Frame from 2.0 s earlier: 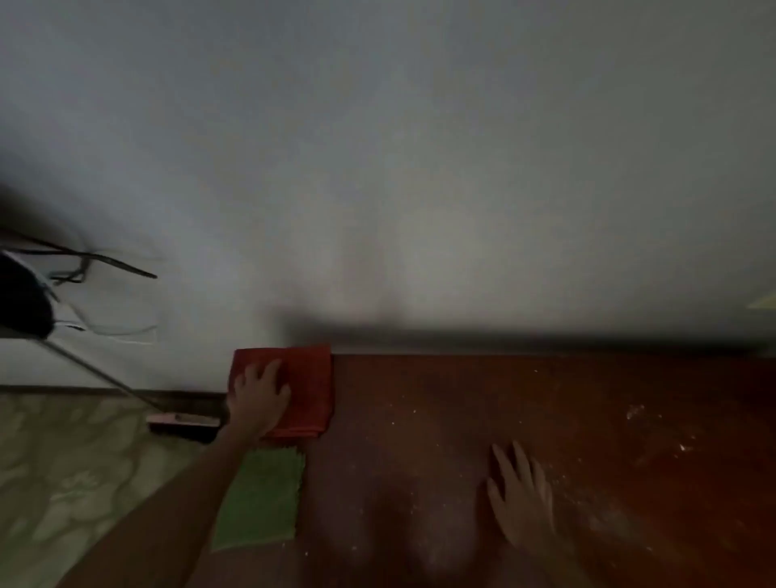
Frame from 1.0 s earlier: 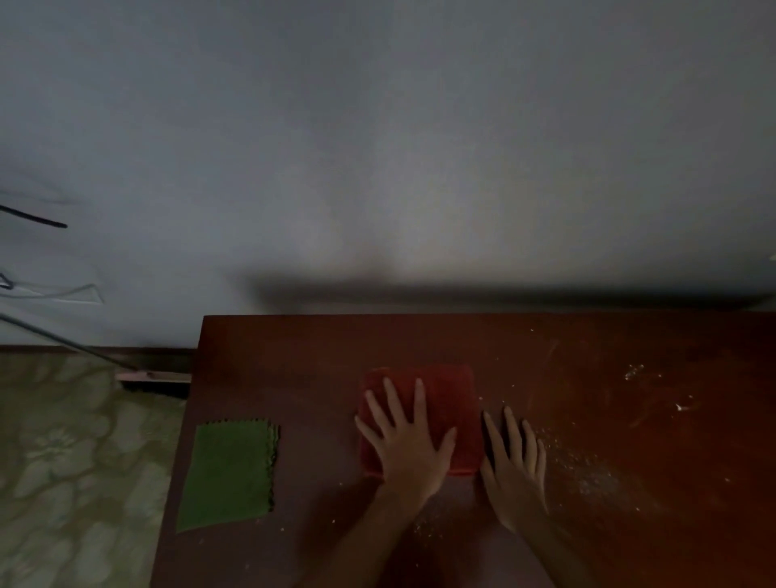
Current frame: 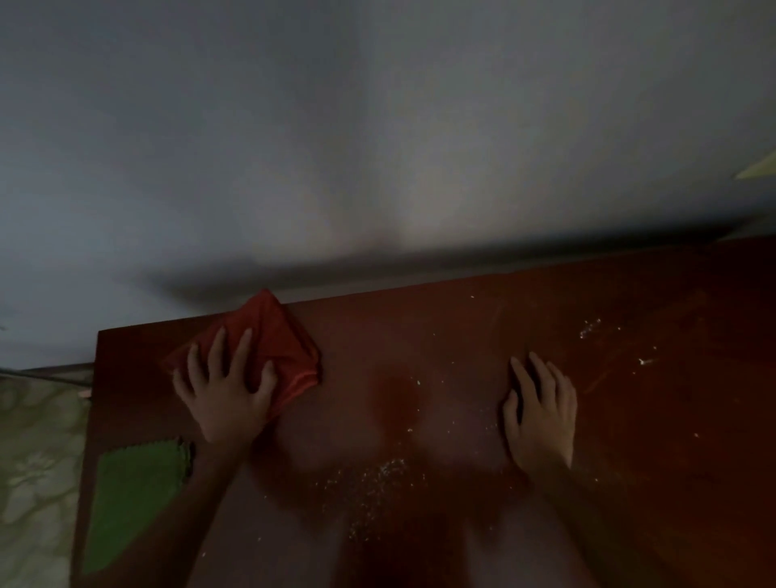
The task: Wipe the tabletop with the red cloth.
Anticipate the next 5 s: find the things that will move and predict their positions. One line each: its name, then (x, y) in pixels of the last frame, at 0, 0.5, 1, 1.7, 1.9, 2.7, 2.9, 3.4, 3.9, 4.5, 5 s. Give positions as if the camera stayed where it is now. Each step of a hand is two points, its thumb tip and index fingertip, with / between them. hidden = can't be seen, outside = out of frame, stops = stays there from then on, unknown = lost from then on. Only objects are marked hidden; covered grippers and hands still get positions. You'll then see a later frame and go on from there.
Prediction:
red cloth: (245, 361) (417, 399) (395, 366) (312, 334) (344, 323) (380, 362) (307, 361) (310, 406) (419, 446) (577, 391) (434, 329)
left hand: (266, 365)/(246, 337) (461, 395)/(398, 369) (416, 388)/(394, 343) (339, 316)/(314, 287) (377, 301)/(343, 282) (404, 372)/(388, 330) (336, 362)/(310, 324) (337, 398)/(303, 378) (460, 415)/(398, 418) (609, 402)/(565, 366) (462, 313)/(419, 295)
right hand: (517, 393)/(520, 364) (514, 393)/(518, 363) (517, 392)/(521, 363) (519, 391)/(523, 360) (518, 391)/(522, 359) (519, 394)/(518, 360) (519, 393)/(519, 359) (519, 392)/(520, 359) (530, 390)/(523, 359) (706, 353)/(706, 324) (705, 352)/(704, 324)

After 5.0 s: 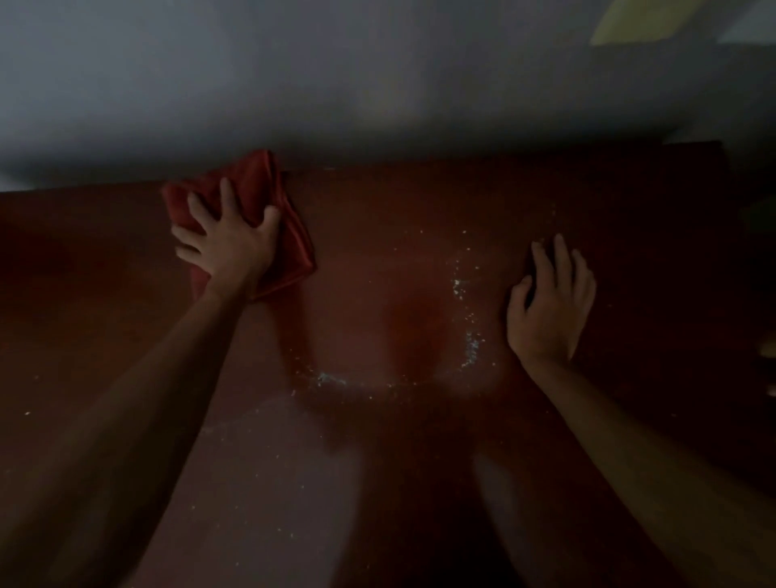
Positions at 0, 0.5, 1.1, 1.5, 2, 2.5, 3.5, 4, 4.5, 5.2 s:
red cloth: (238, 227) (457, 280) (254, 230) (230, 324) (475, 328) (312, 237) (557, 228) (635, 301) (542, 235) (496, 378)
left hand: (270, 212)/(224, 187) (499, 310)/(488, 252) (282, 235)/(267, 192) (264, 317)/(232, 287) (518, 340)/(487, 294) (340, 237)/(317, 192) (588, 252)/(589, 202) (646, 343)/(679, 302) (565, 259)/(572, 208) (540, 375)/(495, 337)
right hand: (531, 277)/(543, 246) (531, 286)/(545, 247) (536, 284)/(550, 248) (533, 283)/(547, 247) (554, 288)/(549, 256) (721, 337)/(734, 305) (718, 337)/(730, 305) (738, 349)/(755, 309) (725, 340)/(741, 311) (735, 342)/(738, 310)

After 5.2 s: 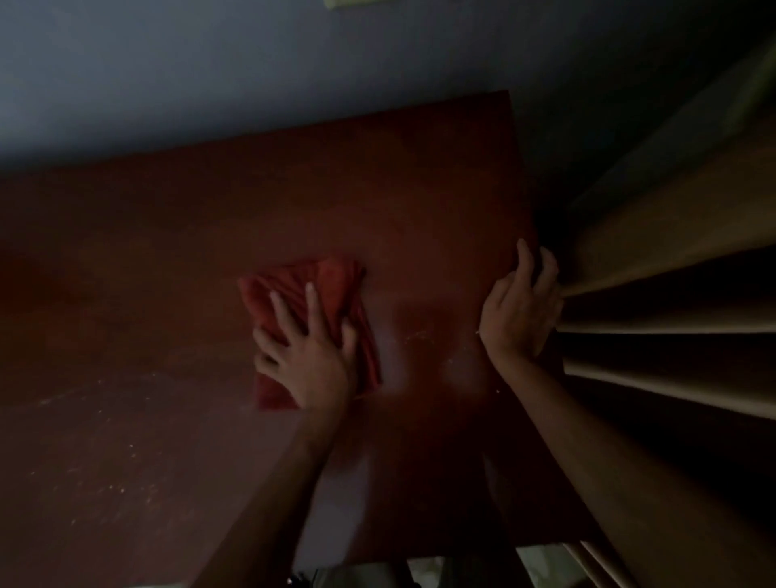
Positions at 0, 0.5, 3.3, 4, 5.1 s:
red cloth: (310, 331) (402, 315) (420, 235) (525, 501) (430, 407)
left hand: (349, 324)/(316, 294) (431, 321)/(411, 278) (447, 241)/(441, 197) (532, 554)/(555, 503) (460, 417)/(440, 370)
right hand: (513, 274)/(526, 245) (522, 296)/(520, 260) (573, 403)/(561, 407) (589, 426)/(567, 422) (580, 397)/(556, 395)

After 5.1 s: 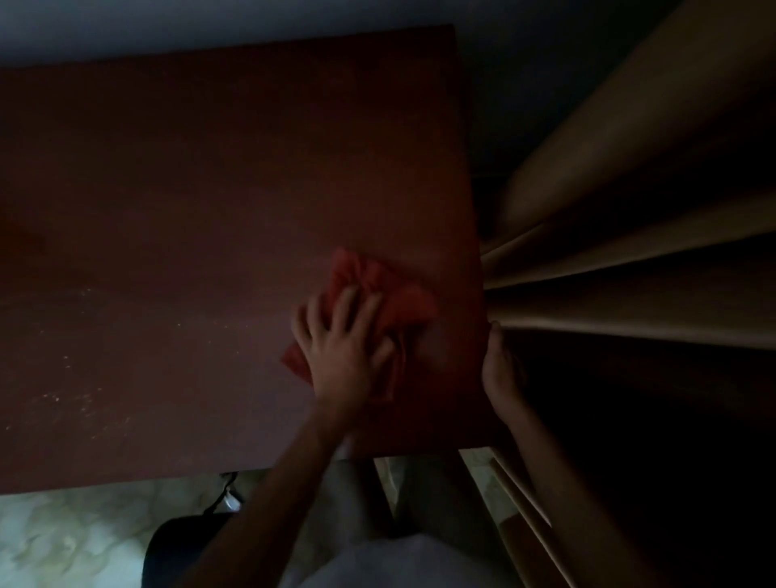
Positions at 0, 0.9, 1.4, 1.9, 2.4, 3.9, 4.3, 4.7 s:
red cloth: (360, 327) (344, 403) (119, 357) (272, 349) outside (183, 378) (107, 271) outside
left hand: (387, 336)/(372, 295) (373, 426)/(360, 372) (150, 341)/(118, 321) (309, 351)/(284, 311) (12, 331)/outside (226, 390)/(198, 341) (138, 280)/(109, 237) outside
right hand: (501, 325)/(484, 328) (471, 335)/(489, 324) (369, 316)/(380, 277) (309, 298)/(313, 267) (314, 299)/(310, 263) (312, 303)/(311, 269) (296, 305)/(305, 269) (141, 340)/(140, 304)

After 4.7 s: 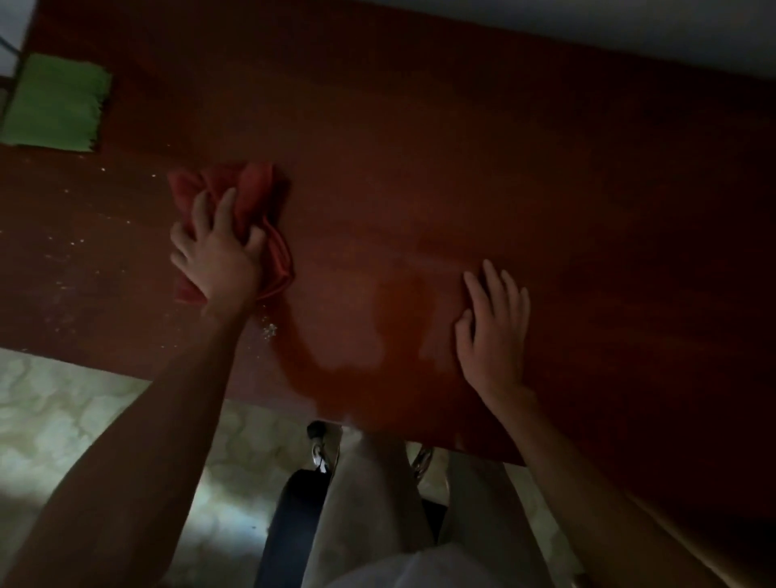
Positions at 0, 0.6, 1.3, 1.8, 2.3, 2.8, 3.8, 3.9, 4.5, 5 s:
red cloth: (229, 232) (390, 324) (175, 263) (368, 308) (131, 269) (216, 272) (70, 240) (73, 241) (133, 195) (178, 161)
green cloth: (56, 103) (56, 103) (56, 103) (56, 103) (56, 103) (56, 103) (56, 103) (56, 103) (56, 103) (195, 51)
left hand: (258, 229)/(230, 192) (417, 359)/(410, 305) (207, 273)/(193, 231) (404, 339)/(401, 294) (170, 276)/(149, 236) (254, 283)/(240, 243) (102, 227)/(66, 199) (115, 233)/(82, 203) unknown
right hand: (470, 310)/(471, 274) (455, 311)/(453, 282) (451, 304)/(456, 270) (445, 310)/(455, 270) (418, 285)/(427, 253) (317, 256)/(332, 220) (320, 247)/(337, 214) (322, 249)/(337, 214) (18, 116)/(70, 53) (179, 64)/(192, 43)

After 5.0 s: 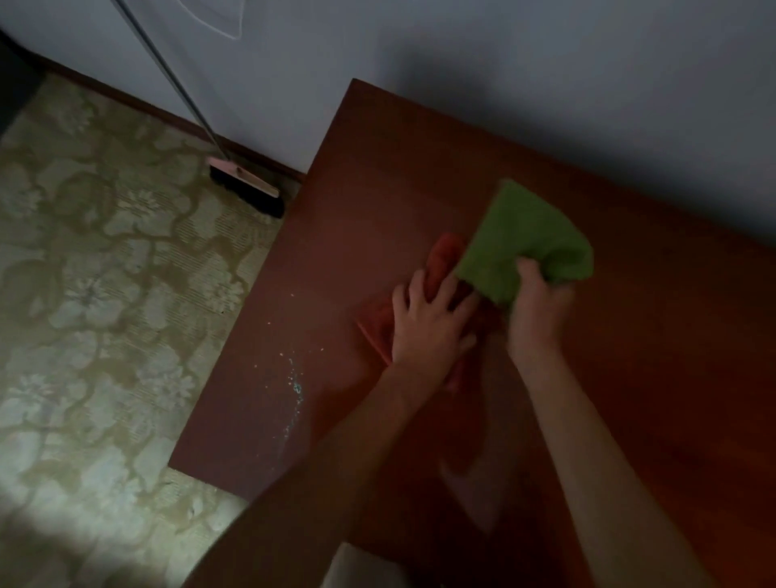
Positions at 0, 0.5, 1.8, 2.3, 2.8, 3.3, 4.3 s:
red cloth: (433, 312) (335, 235) (395, 415) (326, 385) (355, 394) (260, 352) (240, 284)
green cloth: (523, 242) (572, 321) (362, 238) (364, 246) stops
left hand: (463, 350)/(465, 303) (372, 252)/(360, 205) (461, 434)/(457, 391) (354, 403)/(346, 348) (385, 415)/(382, 362) (291, 357)/(276, 311) (250, 272)/(229, 240)
right hand: (517, 261)/(537, 245) (568, 327)/(588, 321) (362, 245)/(432, 213) (485, 398)/(500, 366) (488, 401)/(504, 368) stops

